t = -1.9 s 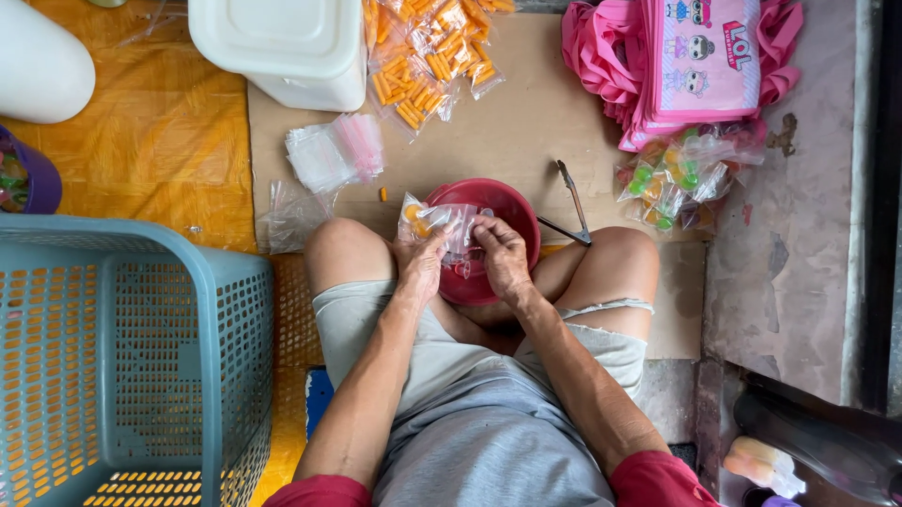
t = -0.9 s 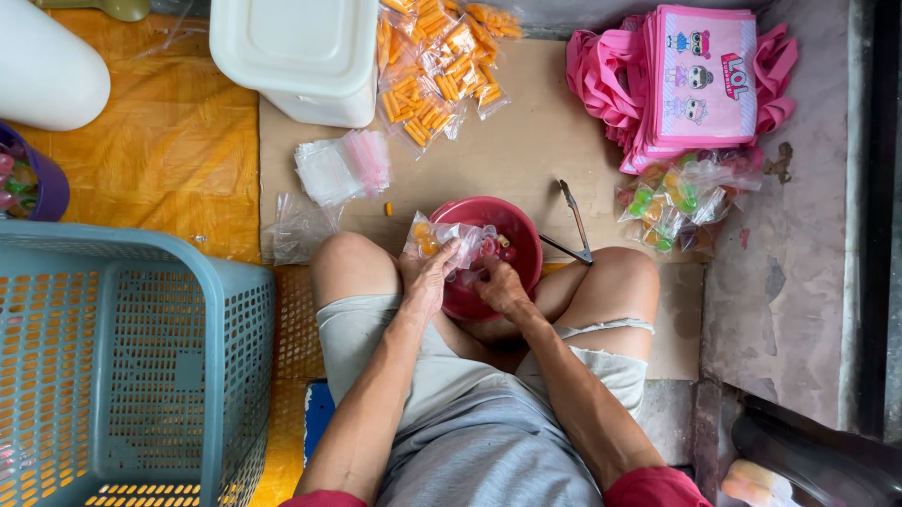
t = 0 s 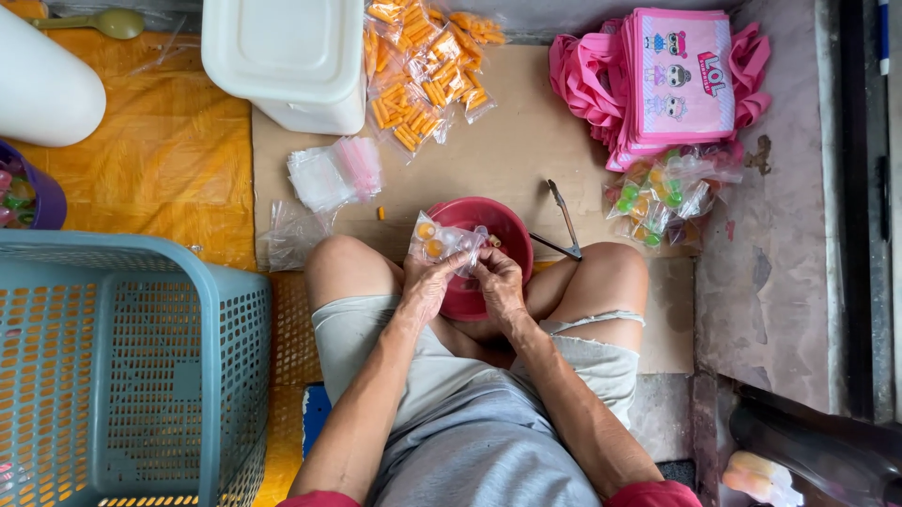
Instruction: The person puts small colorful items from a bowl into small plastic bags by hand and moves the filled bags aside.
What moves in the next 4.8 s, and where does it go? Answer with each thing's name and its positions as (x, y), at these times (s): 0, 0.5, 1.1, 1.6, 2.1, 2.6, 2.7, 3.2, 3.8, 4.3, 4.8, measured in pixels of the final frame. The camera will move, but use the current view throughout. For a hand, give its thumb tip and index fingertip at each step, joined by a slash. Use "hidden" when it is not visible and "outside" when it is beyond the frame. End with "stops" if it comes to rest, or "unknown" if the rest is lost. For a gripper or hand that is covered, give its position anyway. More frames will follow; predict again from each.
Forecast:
clear plastic bag with orange items: (445, 244) (450, 248) (457, 247) (459, 243) (477, 275) (474, 271) (475, 271) (475, 270) (479, 274) stops
left hand: (474, 253)/(445, 226) (450, 241)/(435, 232) (464, 247)/(448, 231) (460, 248)/(445, 233) (478, 263)/(475, 258) (473, 257)/(473, 259) (474, 258)/(473, 259) (477, 257)/(477, 259) (486, 262)/(488, 260) (482, 262)/(478, 257) (463, 259)/(463, 257)
right hand: (470, 257)/(469, 254) (467, 261)/(468, 255) (472, 250)/(475, 253) (478, 256)/(479, 258) (496, 254)/(509, 238) (498, 253)/(510, 246) (497, 253)/(509, 246) (491, 256)/(506, 246) (485, 258)/(501, 244) (493, 258)/(509, 248) (503, 256)/(520, 249)

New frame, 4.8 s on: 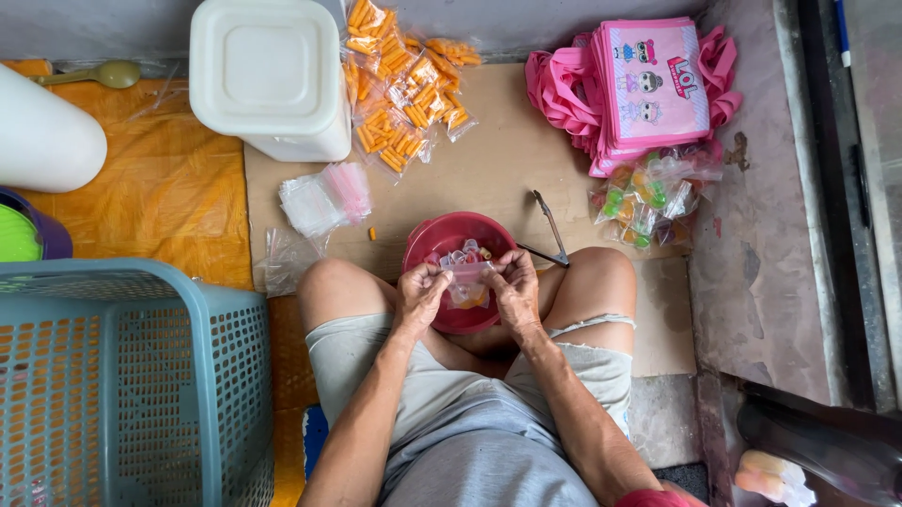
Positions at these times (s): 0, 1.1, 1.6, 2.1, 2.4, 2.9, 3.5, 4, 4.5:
clear plastic bag with orange items: (468, 284) (466, 297) (459, 282) (467, 277) (469, 282) (674, 181) (681, 177) stops
left hand: (447, 276)/(448, 275) (461, 272)/(464, 282) (462, 274)/(454, 262) (474, 277)/(469, 267) (477, 281)/(469, 268) (450, 266)/(438, 263) (361, 197)/(336, 198) (329, 207)/(318, 207) (311, 184)/(306, 198)
right hand: (485, 270)/(501, 262) (477, 275)/(489, 263) (462, 279)/(477, 266) (462, 279)/(471, 274) (465, 285)/(471, 274) (679, 217)/(686, 220) (629, 277)/(642, 272) (620, 282)/(637, 278) (609, 277)/(627, 267)

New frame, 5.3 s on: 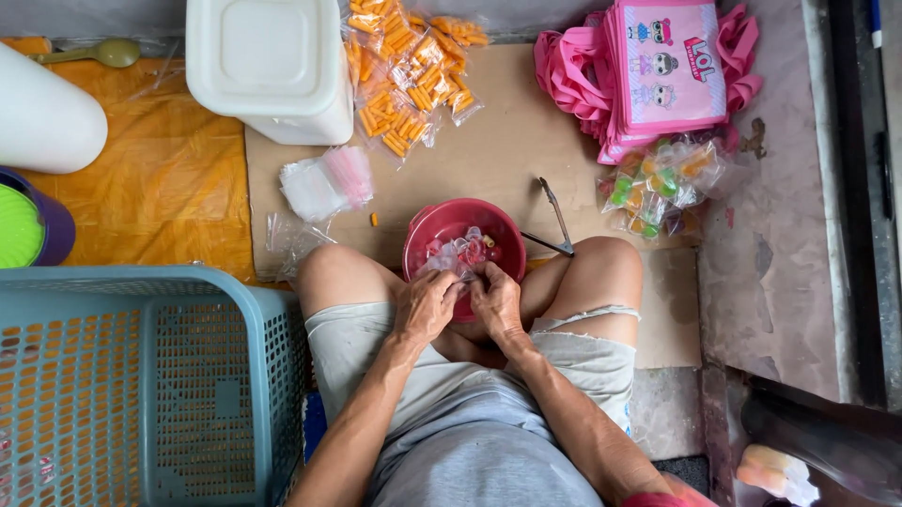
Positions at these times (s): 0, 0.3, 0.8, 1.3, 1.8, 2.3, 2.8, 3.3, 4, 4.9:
small clear zip bag: (443, 266) (444, 248) (432, 265) (408, 247) (415, 243) (428, 247) (429, 247) (422, 247) (415, 247) (440, 258)
left hand: (460, 288)/(457, 285) (456, 277)/(458, 265) (452, 252)/(439, 252) (418, 240)/(422, 234) (435, 244)/(412, 242) (453, 243)/(434, 233) (459, 255)/(443, 241) (448, 245)/(433, 234) (434, 241)/(423, 238) (464, 261)/(451, 238)
right hand: (475, 283)/(468, 277) (472, 277)/(469, 266) (474, 267)/(467, 261) (485, 267)/(481, 265) (468, 279)/(469, 268) (460, 265)/(464, 245) (454, 260)/(461, 248) (485, 238)/(479, 231) (471, 297)/(468, 284) (457, 268)/(448, 249)

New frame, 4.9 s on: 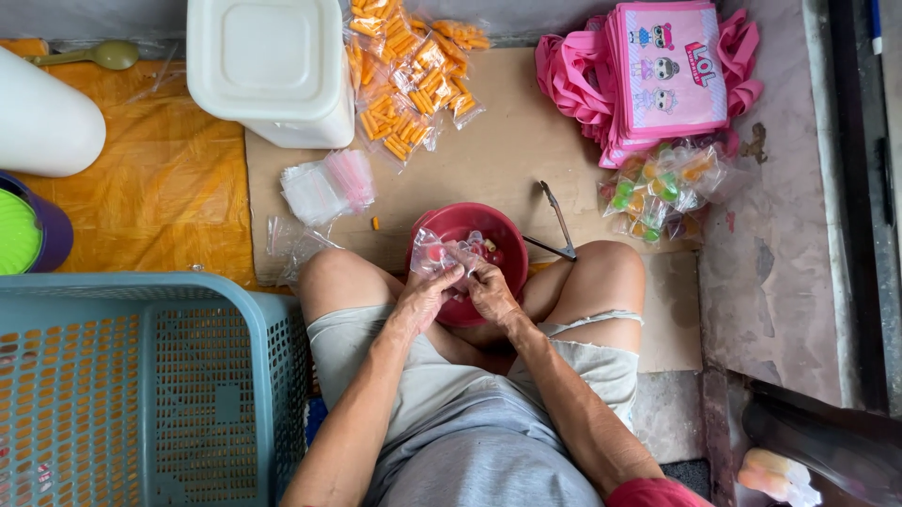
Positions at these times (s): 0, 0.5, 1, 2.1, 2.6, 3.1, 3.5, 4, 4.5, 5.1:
left hand: (466, 262)/(453, 239) (440, 253)/(435, 241) (443, 257)/(437, 242) (437, 255)/(429, 241) (436, 253)/(428, 246) (435, 253)/(430, 243) (443, 259)/(431, 249) (443, 255)/(428, 250) (438, 252)/(430, 250) (437, 245)/(419, 243)
right hand: (458, 270)/(450, 251) (456, 275)/(452, 271) (440, 276)/(440, 277) (456, 278)/(456, 280) (458, 275)/(454, 273) (463, 278)/(453, 272) (467, 277)/(464, 276) (461, 267)/(458, 258) (464, 285)/(450, 284) (459, 272)/(464, 268)

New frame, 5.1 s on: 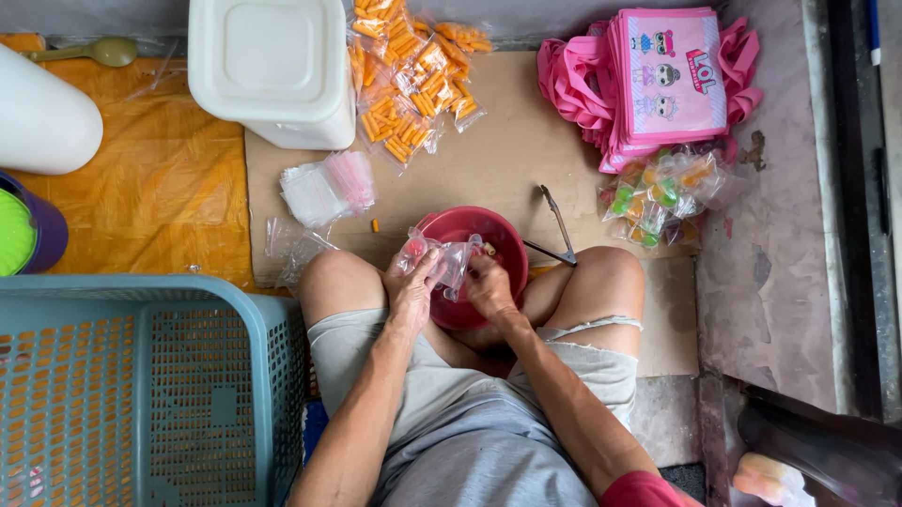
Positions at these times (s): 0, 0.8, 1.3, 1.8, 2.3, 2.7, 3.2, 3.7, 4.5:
right hand: (459, 274)/(464, 270) (479, 261)/(476, 251) (456, 269)/(458, 258) (464, 275)/(465, 272) (459, 270)/(466, 268) (463, 263)/(480, 255) (456, 280)/(457, 278) (460, 286)/(464, 289) (474, 256)/(477, 251)

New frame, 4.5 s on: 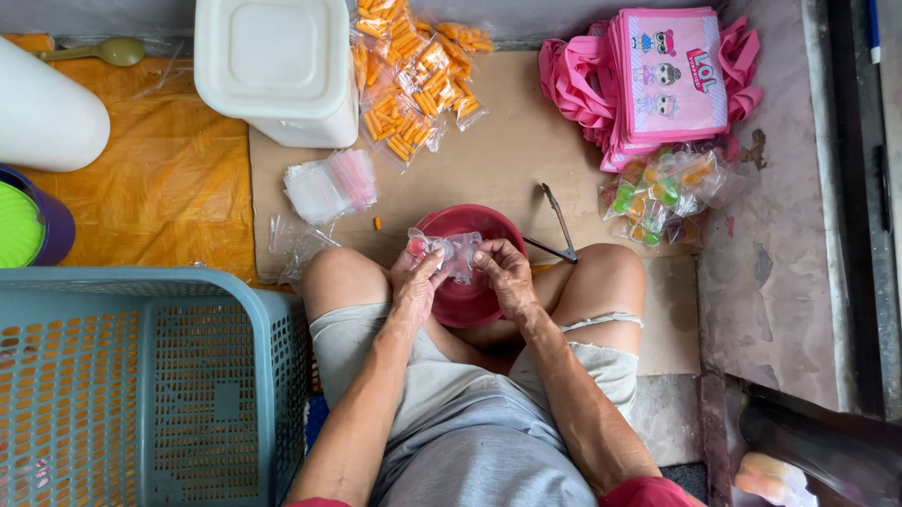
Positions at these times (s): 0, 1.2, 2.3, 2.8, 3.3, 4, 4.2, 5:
small clear zip bag: (444, 253) (455, 259) (463, 273) (463, 275) (467, 277) (468, 280) stops
left hand: (445, 250)/(429, 245) (447, 250)/(437, 246) (461, 258)/(460, 261) (459, 259)/(460, 262) (465, 259)/(466, 262) (470, 262)/(471, 263) (479, 268)/(474, 263) (458, 261)/(462, 265)
right hand: (476, 252)/(479, 247) (465, 268)/(464, 268) (490, 260)/(496, 249) (489, 256)/(498, 246) (485, 259)/(495, 247) (485, 258)/(497, 248) (479, 265)/(492, 253) (482, 267)/(496, 255)

